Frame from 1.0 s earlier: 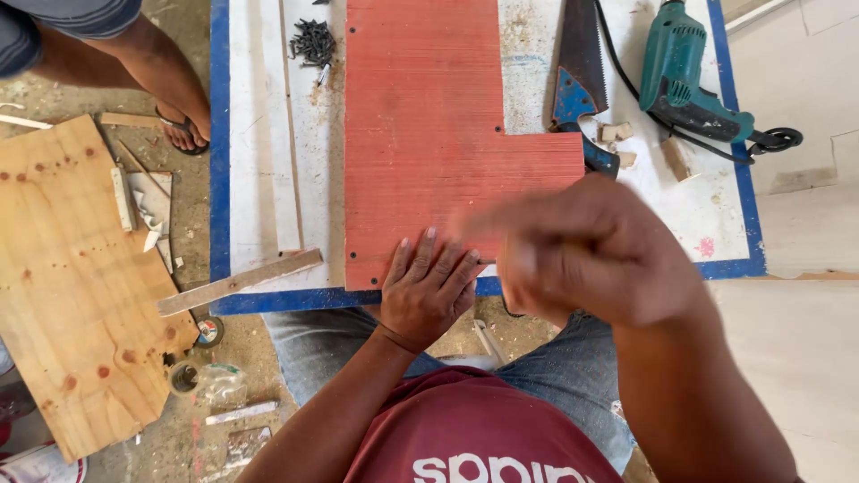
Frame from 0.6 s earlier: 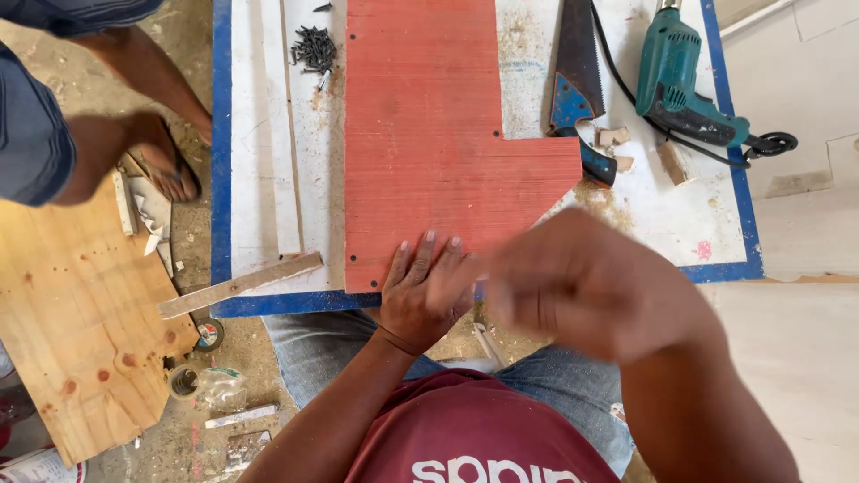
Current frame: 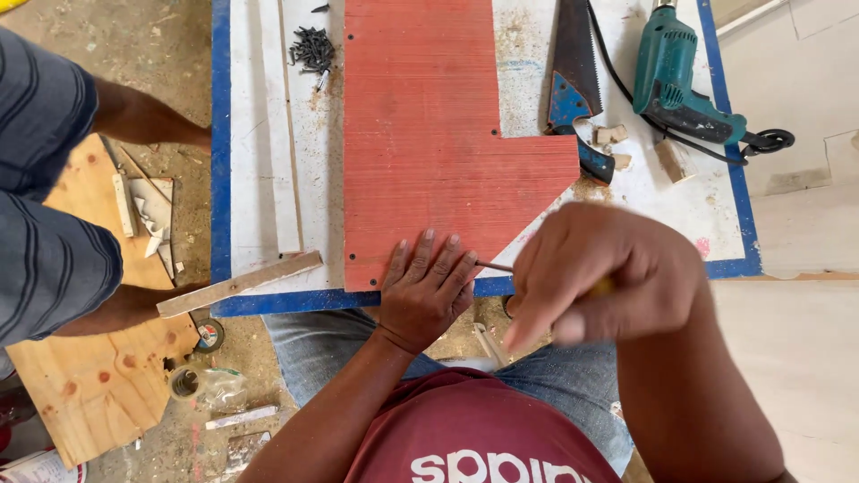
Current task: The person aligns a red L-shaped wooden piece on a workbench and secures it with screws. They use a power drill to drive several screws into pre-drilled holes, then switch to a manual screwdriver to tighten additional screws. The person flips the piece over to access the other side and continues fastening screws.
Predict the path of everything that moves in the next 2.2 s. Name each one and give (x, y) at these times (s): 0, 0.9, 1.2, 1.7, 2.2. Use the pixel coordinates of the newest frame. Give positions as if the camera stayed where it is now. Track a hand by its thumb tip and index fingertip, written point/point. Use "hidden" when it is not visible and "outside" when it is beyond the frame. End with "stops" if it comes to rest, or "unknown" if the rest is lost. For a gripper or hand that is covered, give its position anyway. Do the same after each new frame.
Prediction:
yellow-handled screwdriver: (507, 270) (501, 260) (495, 269) (497, 266) (486, 262)
right hand: (558, 314)/(512, 315) (535, 264)/(498, 247) (499, 338)/(497, 331) (522, 318)/(470, 307) (524, 272)/(479, 297)

